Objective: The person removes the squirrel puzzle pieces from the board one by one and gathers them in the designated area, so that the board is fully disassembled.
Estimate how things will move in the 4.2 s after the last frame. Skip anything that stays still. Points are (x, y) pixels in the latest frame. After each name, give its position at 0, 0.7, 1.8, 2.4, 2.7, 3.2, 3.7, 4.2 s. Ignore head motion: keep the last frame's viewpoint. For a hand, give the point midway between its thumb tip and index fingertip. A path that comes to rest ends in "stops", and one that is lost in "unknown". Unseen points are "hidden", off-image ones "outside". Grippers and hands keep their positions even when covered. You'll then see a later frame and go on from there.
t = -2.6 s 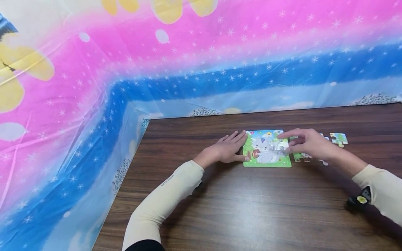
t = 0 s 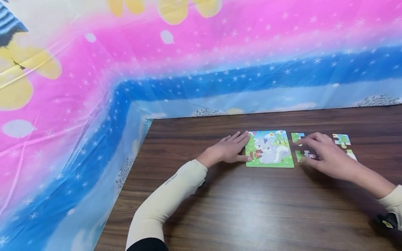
green corner puzzle piece with brown acorn basket: (255, 157) (255, 157) (255, 157) (255, 157) (256, 155) (286, 162) (310, 177) (310, 177)
right hand: (289, 151) (251, 154) (250, 155) (250, 155) (250, 154) (278, 160) (301, 173) (300, 173)

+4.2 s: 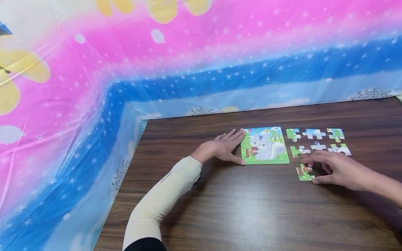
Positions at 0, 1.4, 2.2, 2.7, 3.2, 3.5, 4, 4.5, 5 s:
white squirrel belly puzzle piece: (264, 154) (264, 154) (265, 154) (265, 154) (265, 153) (270, 151) (308, 165) (330, 170) (331, 175)
right hand: (296, 170) (258, 152) (256, 154) (257, 154) (258, 154) (263, 152) (298, 163) (318, 168) (319, 173)

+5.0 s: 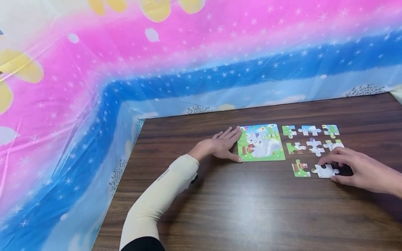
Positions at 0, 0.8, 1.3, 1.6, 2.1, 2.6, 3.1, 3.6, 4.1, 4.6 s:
green corner puzzle piece with white tail base: (276, 151) (276, 151) (276, 151) (276, 151) (275, 150) (273, 149) (294, 152) (345, 164) (348, 169) (348, 169)
right hand: (314, 169) (288, 156) (267, 151) (265, 146) (264, 149) (264, 148) (284, 150) (331, 161) (334, 166) (333, 153)

